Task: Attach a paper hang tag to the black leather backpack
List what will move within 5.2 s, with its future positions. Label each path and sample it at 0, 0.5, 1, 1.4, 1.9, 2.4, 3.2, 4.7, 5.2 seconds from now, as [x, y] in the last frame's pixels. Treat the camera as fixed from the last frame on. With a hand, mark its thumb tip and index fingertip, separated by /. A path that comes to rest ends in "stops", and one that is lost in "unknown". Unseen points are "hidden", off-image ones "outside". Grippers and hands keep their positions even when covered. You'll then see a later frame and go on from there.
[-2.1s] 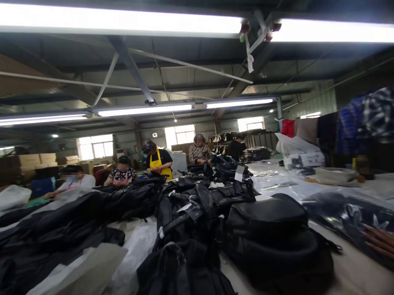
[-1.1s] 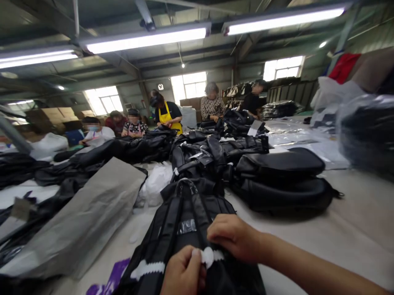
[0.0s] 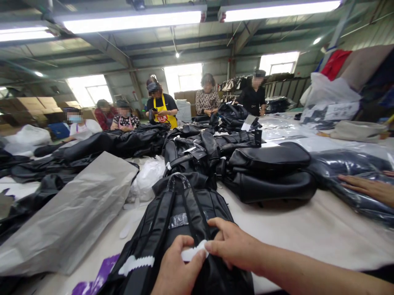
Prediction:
black leather backpack: [181, 236] [181, 236] [181, 236] [181, 236] [181, 236] [181, 236] [183, 236] [175, 221] [178, 224]
white plastic strap tie: [196, 252] [195, 251] [191, 258] [199, 250] [196, 261] stops
left hand: [204, 248]/[195, 244] [198, 256]/[197, 242] [202, 247]/[200, 246] [198, 249]/[193, 234] [185, 262]/[187, 239] outside/[171, 262] [225, 260]/[240, 250] unknown
right hand: [209, 245]/[208, 225] [206, 254]/[204, 217] [201, 245]/[203, 218] [211, 239]/[204, 229] [215, 233]/[225, 243] [238, 277]/[227, 258] outside/[236, 287] [214, 211]/[207, 204] [216, 213]/[209, 206]

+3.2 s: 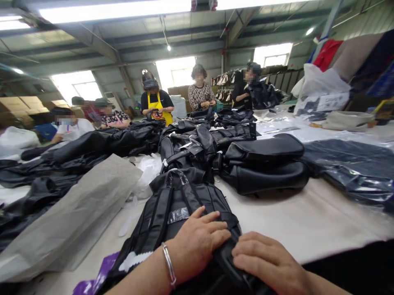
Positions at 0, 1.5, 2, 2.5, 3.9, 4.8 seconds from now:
black leather backpack: [181, 231] [174, 218] [176, 219] [181, 209] [170, 218] [170, 218]
right hand: outside/[233, 276] [211, 204]/[204, 198] [214, 207]/[207, 200] [196, 164]/[195, 166] [202, 149]/[198, 146] [195, 162]/[196, 162]

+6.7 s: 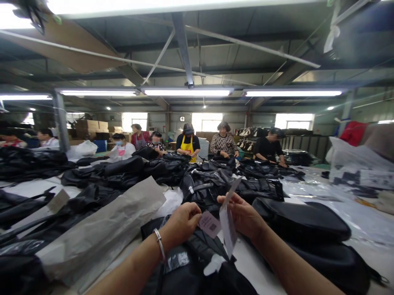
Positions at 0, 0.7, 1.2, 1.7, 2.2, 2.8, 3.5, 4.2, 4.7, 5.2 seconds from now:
paper hang tag set: [224, 218] [223, 226] [208, 256] [203, 242] [186, 235] [182, 231] [181, 237] [180, 217] stops
left hand: [201, 217]/[201, 219] [195, 209]/[196, 214] [206, 203]/[206, 208] [174, 207]/[173, 211] [173, 219]/[173, 215] [168, 215]/[171, 221] [170, 200]/[169, 201] [167, 220]/[167, 195] [180, 231]/[179, 190] [175, 222]/[178, 193]
right hand: [229, 205]/[226, 198] [218, 225]/[219, 223] [196, 241]/[195, 226] [193, 222]/[193, 228] [181, 226]/[179, 229] [178, 224]/[177, 227] [176, 229]/[175, 222] [184, 210]/[184, 213] [180, 211]/[181, 215] [178, 214]/[175, 215]

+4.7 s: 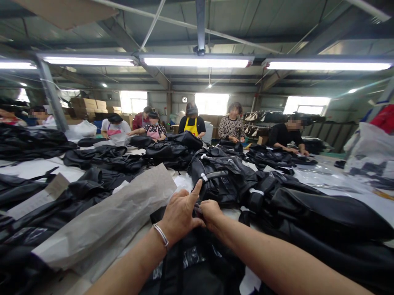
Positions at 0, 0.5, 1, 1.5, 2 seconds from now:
paper hang tag set: [198, 211] [198, 211] [184, 189] [182, 178] hidden
left hand: [200, 227]/[200, 181] [192, 215]/[196, 183] [180, 188]/[187, 169] [179, 172]/[178, 162] [187, 194]/[185, 194]
right hand: [196, 201]/[197, 206] [195, 206]/[192, 207] [203, 205]/[201, 204] [190, 181]/[190, 185] unknown

